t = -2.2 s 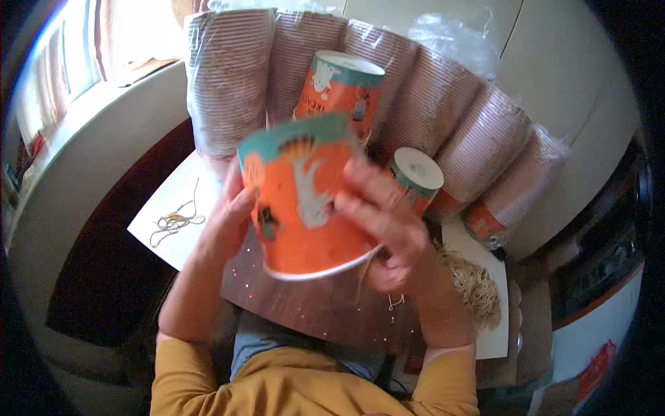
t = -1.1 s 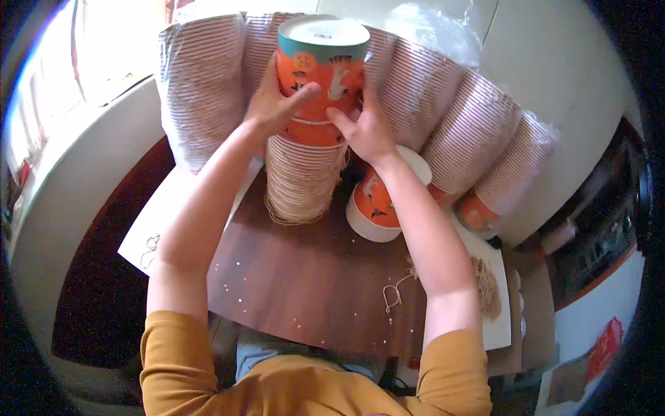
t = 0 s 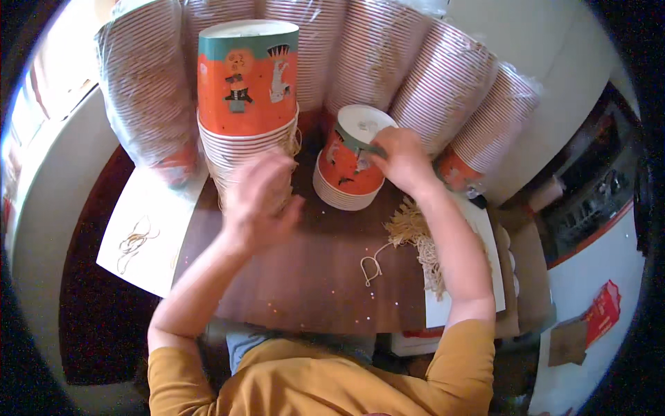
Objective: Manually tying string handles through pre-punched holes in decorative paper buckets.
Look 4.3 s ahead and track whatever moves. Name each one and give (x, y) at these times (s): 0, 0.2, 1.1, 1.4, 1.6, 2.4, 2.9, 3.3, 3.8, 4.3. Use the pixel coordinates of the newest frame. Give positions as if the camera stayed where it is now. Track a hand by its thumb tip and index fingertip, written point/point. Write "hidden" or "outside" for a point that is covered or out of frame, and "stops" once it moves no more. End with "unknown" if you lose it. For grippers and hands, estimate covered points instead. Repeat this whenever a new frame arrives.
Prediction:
orange Halloween paper bucket: (355, 150) (356, 144) (449, 101) (340, 219) (311, 269) (274, 254) (274, 254) (274, 254) (274, 254) (279, 259)
piece of tan twine: (371, 266) (371, 266) (371, 266) (371, 266) (371, 266) (364, 293) (326, 311) (312, 334) (319, 314) (306, 314)
left hand: (295, 199)/(284, 158) (345, 207)/(313, 157) (352, 210)/(324, 163) (307, 267)/(313, 258) (275, 304)/(284, 301) (317, 355)/(323, 344) (297, 349)/(298, 338) (267, 363)/(266, 357) (258, 328)/(244, 306) (247, 314)/(246, 310)
right hand: (374, 158)/(377, 142) (373, 134)/(380, 124) (511, 145)/(515, 140) (379, 274)/(378, 260) (398, 276)/(401, 265) (362, 304)/(359, 304) (324, 341)/(325, 325) (271, 359)/(268, 351) (326, 305)/(327, 301) (314, 306)/(316, 300)

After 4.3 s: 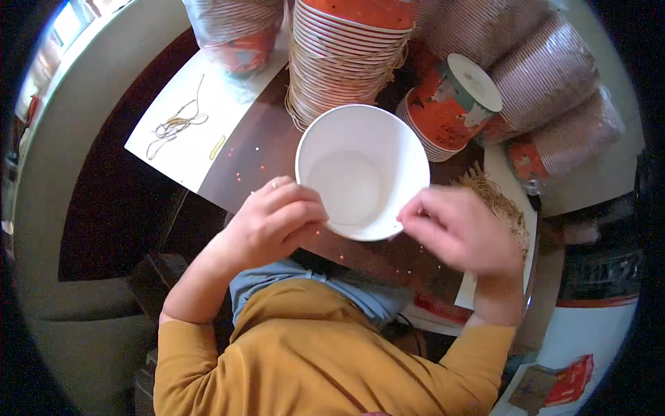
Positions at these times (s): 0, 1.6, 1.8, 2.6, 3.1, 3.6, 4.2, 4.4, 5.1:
orange Halloween paper bucket: (362, 173) (383, 184) (383, 186) (370, 195) (375, 196) (388, 215) (381, 217) (382, 216) (394, 219)
piece of tan twine: (396, 234) (420, 242) (412, 249) (444, 226) (449, 223) (468, 208) (347, 192) (344, 191) (351, 197)
left hand: (317, 223)/(321, 216) (328, 137)/(335, 136) (325, 141)/(331, 140) (329, 142)/(325, 136) (328, 151)/(307, 164) (330, 198)/(328, 207) (315, 203)/(321, 186) (316, 203)/(324, 185) (329, 214)/(334, 194)
right hand: (408, 226)/(410, 220) (430, 235)/(434, 230) (418, 248)/(424, 238) (394, 267)/(400, 258) (406, 257)/(413, 251) (471, 205)/(473, 204) (359, 188)/(357, 196) (356, 187)/(354, 195) (364, 191)/(364, 201)

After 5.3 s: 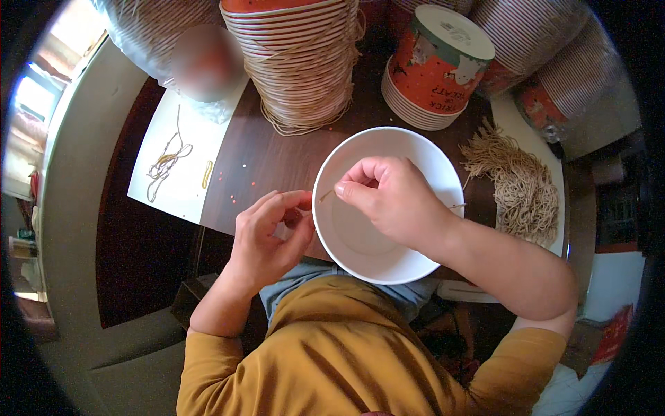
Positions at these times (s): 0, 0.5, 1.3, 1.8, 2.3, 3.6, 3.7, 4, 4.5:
orange Halloween paper bucket: (388, 205) (389, 206) (395, 208) (393, 208) (393, 208) (383, 181) (383, 172) (348, 153) (366, 173)
piece of tan twine: (328, 193) (329, 204) (345, 203) (340, 205) (332, 204) (313, 220) (337, 213) (356, 219) (357, 250)
left hand: (309, 218)/(309, 197) (308, 214)/(312, 194) (311, 208)/(313, 198) (309, 211)/(312, 198) (310, 213)/(313, 199) (291, 230)/(296, 230) (292, 230)/(297, 232) (320, 217)/(322, 216) (336, 260)/(344, 254)
right hand: (338, 188)/(344, 196) (335, 205)/(340, 210) (337, 207)/(339, 209) (342, 207)/(344, 210) (340, 207)/(346, 210) (366, 272)/(376, 232) (373, 262)/(383, 232) (379, 233)/(389, 223) (341, 283)/(336, 277)

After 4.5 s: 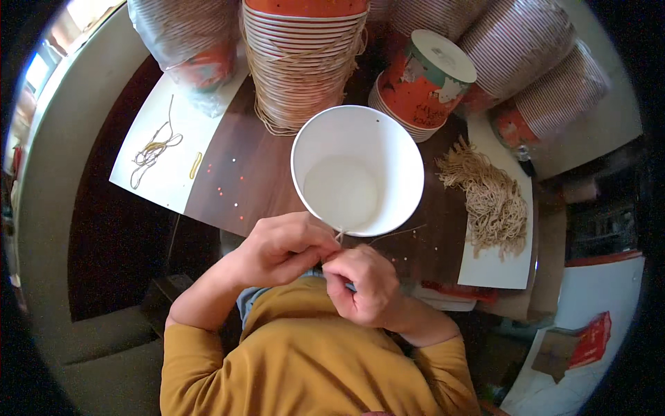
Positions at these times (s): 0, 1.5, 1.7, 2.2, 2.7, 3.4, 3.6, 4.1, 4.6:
orange Halloween paper bucket: (356, 172) (351, 160) (348, 147) (348, 147) (334, 149) (303, 137) (302, 139) (296, 137) (302, 137)
piece of tan twine: (345, 241) (342, 231) (333, 217) (332, 225) (299, 213) (285, 205) (281, 209) (274, 210) (283, 213)
left hand: (324, 250)/(333, 243) (327, 253)/(340, 242) (328, 250)/(340, 235) (330, 248)/(338, 226) (289, 224)/(291, 212) (274, 212)/(269, 202) (278, 209)/(269, 201) (274, 214)/(265, 204) (276, 218)/(262, 185)
right hand: (328, 273)/(326, 264) (353, 250)/(356, 240) (334, 251)/(333, 244) (340, 252)/(337, 253) (313, 222)/(315, 207) (296, 204)/(293, 198) (289, 207)/(292, 198) (287, 206)/(274, 203) (291, 204)/(281, 205)

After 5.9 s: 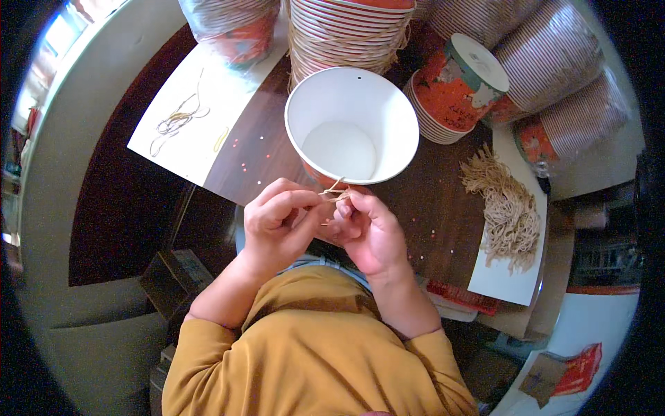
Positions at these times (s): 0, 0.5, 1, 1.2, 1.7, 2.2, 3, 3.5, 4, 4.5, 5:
orange Halloween paper bucket: (351, 127) (343, 127) (334, 129) stops
left hand: (320, 206)/(318, 200) (326, 207)/(322, 191) (323, 203)/(321, 194) (322, 207)/(322, 194) (324, 203)/(325, 196) (309, 192)/(308, 188) (314, 190)/(318, 183) (320, 194)/(321, 189) (326, 204)/(322, 197) (318, 200)/(318, 200) (328, 204)/(327, 196)
right hand: (353, 195)/(346, 189) (355, 200)/(345, 190) (339, 203)/(331, 196) (342, 202)/(333, 195) (350, 183)/(334, 187) (351, 190)/(339, 189) (328, 203)/(334, 193) (340, 206)/(344, 199) (345, 211)/(346, 200) (349, 207)/(348, 194) (340, 211)/(342, 202)

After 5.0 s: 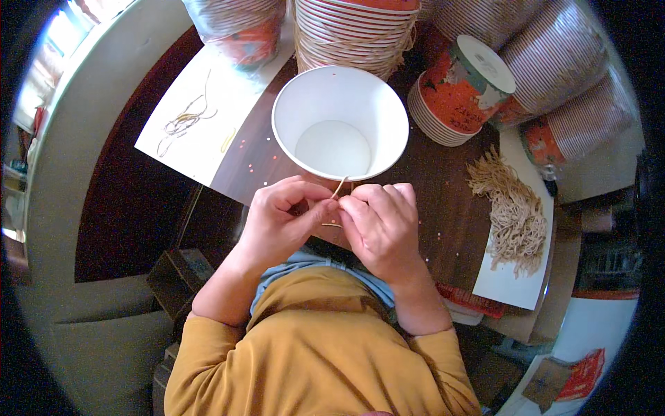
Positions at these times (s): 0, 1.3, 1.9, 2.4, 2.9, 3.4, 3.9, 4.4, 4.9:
orange Halloween paper bucket: (340, 125) (339, 125) (336, 126) (354, 139) (371, 137) (423, 179) (437, 181) (426, 182) (419, 182)
piece of tan twine: (337, 197) (336, 201) (322, 230) (364, 244) (425, 201) (425, 155) (450, 160) (440, 213) (477, 183)
left hand: (332, 205)/(332, 197) (318, 206)/(314, 207) (304, 251)/(299, 251) (323, 304)/(310, 301) (408, 225)/(400, 225) (373, 167)/(349, 181) (426, 153)/(413, 176) (418, 147)/(396, 164) (346, 171)/(351, 158)
right hand: (344, 211)/(346, 202) (356, 209)/(355, 196) (332, 224)/(332, 216) (392, 191)/(396, 184) (426, 224)/(419, 204) (477, 148)/(483, 128) (467, 153)/(460, 155) (408, 160)/(399, 134) (390, 174)/(389, 174)

